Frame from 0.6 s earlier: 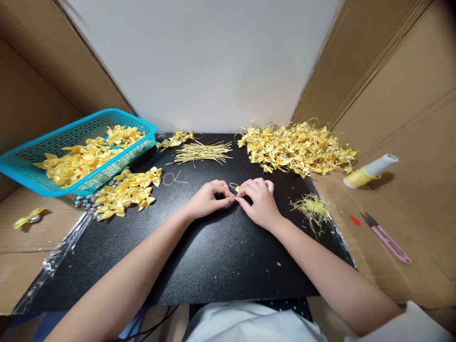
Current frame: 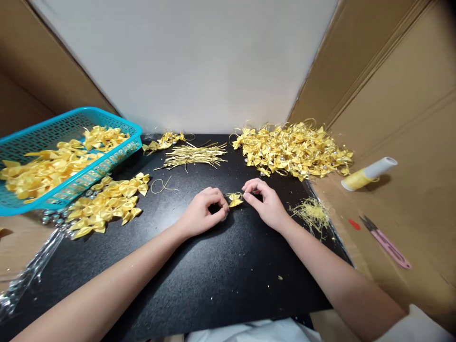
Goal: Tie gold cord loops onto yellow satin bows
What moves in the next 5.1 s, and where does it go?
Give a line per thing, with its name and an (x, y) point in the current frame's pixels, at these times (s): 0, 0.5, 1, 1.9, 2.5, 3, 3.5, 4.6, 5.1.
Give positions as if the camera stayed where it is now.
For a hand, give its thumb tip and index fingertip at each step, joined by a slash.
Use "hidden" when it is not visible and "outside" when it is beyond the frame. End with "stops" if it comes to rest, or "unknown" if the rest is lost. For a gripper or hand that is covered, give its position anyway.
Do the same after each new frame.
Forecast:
yellow satin bow with bell and gold cord loop: (235, 199) (236, 205) (194, 238) (205, 218) (239, 228) (219, 181) (242, 189) (231, 201) (231, 195)
left hand: (225, 208)/(225, 215) (229, 218)/(227, 222) (210, 217)/(197, 226) (215, 219)/(211, 215) (243, 209)/(236, 188) (215, 148)/(222, 149) (248, 191)/(254, 186) (234, 169)/(225, 185) (231, 164)/(227, 177)
right hand: (244, 194)/(246, 197) (248, 192)/(246, 192) (257, 187)/(259, 191) (227, 214)/(230, 218) (250, 186)/(256, 193) (249, 173)/(254, 178) (246, 179)/(249, 188) (245, 165)/(241, 166) (231, 170)/(226, 166)

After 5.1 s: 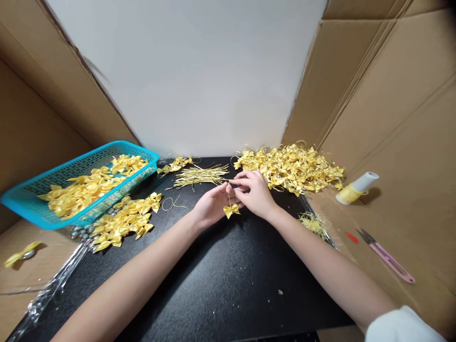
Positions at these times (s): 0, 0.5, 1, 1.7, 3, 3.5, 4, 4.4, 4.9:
yellow satin bow with bell and gold cord loop: (232, 210) (232, 211) (247, 209) (249, 208) (239, 220) (239, 221) (240, 221) stops
left hand: (231, 182)/(228, 193) (231, 186)/(234, 196) (246, 214)/(253, 196) (238, 205)/(240, 204) (219, 231)/(224, 222) (239, 211)/(239, 211) (235, 214)/(236, 212) (232, 210)/(236, 205) (238, 211)/(241, 204)
right hand: (232, 188)/(227, 184) (233, 190)/(234, 193) (252, 191)/(254, 194) (255, 190)/(255, 192) (245, 199)/(244, 202) (245, 201)/(244, 204) (255, 178)/(254, 182) (250, 178)/(250, 182) (242, 188)/(243, 191)

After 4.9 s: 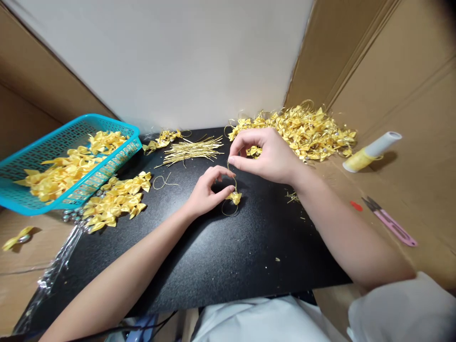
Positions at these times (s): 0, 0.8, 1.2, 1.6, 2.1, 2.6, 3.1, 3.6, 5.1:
left hand: (232, 186)/(235, 179) (228, 193)/(231, 192) (223, 204)/(228, 203) (238, 187)/(238, 182) (237, 178)/(236, 163) (239, 188)/(237, 185) (242, 184)/(242, 182) (240, 184)/(239, 184) (233, 197)/(234, 181)
right hand: (232, 159)/(233, 164) (240, 149)/(242, 152) (246, 141)/(251, 143) (245, 144)/(247, 146) (245, 143)/(247, 147) (247, 142)/(250, 143) (245, 143)/(248, 146) (246, 143)/(249, 145) (236, 170)/(232, 160)

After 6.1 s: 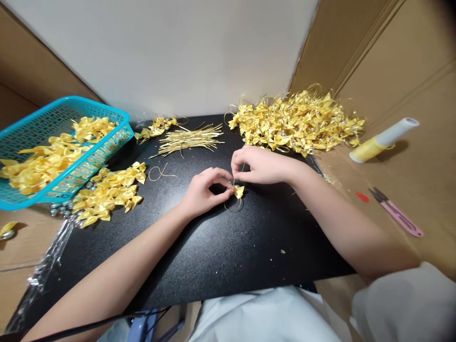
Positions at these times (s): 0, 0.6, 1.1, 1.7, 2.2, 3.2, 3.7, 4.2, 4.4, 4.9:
left hand: (233, 190)/(232, 181) (236, 191)/(238, 190) (234, 190)/(237, 190) (232, 191)/(230, 195) (231, 189)/(230, 195) (231, 191)/(230, 196) (234, 195)/(232, 195) (233, 194)/(231, 198) stops
right hand: (237, 177)/(238, 181) (238, 179)/(238, 183) (242, 177)/(241, 183) (239, 177)/(239, 181) (233, 185)/(239, 187) (235, 190)/(238, 191) stops

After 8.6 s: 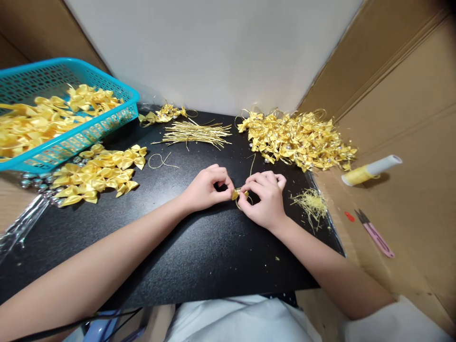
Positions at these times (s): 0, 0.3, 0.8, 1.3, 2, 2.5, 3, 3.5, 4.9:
yellow satin bow with bell and gold cord loop: (238, 195) (238, 195) (238, 195) (237, 195) (238, 196) (238, 196) (241, 198) (245, 197) (247, 203)
left hand: (233, 189)/(230, 195) (234, 190)/(232, 196) (232, 191)/(230, 196) (233, 193)/(230, 197) (234, 193)/(231, 197) (232, 193)/(231, 197) (234, 193)/(230, 196) (238, 200)/(235, 202) (242, 199)/(242, 191)
right hand: (242, 192)/(242, 196) (238, 190)/(239, 194) (242, 194)/(243, 194) (241, 192)/(243, 198) (240, 198)/(240, 199) (241, 193)/(237, 189) (244, 184)/(241, 188) (252, 180)/(248, 183) (261, 176)/(256, 182)

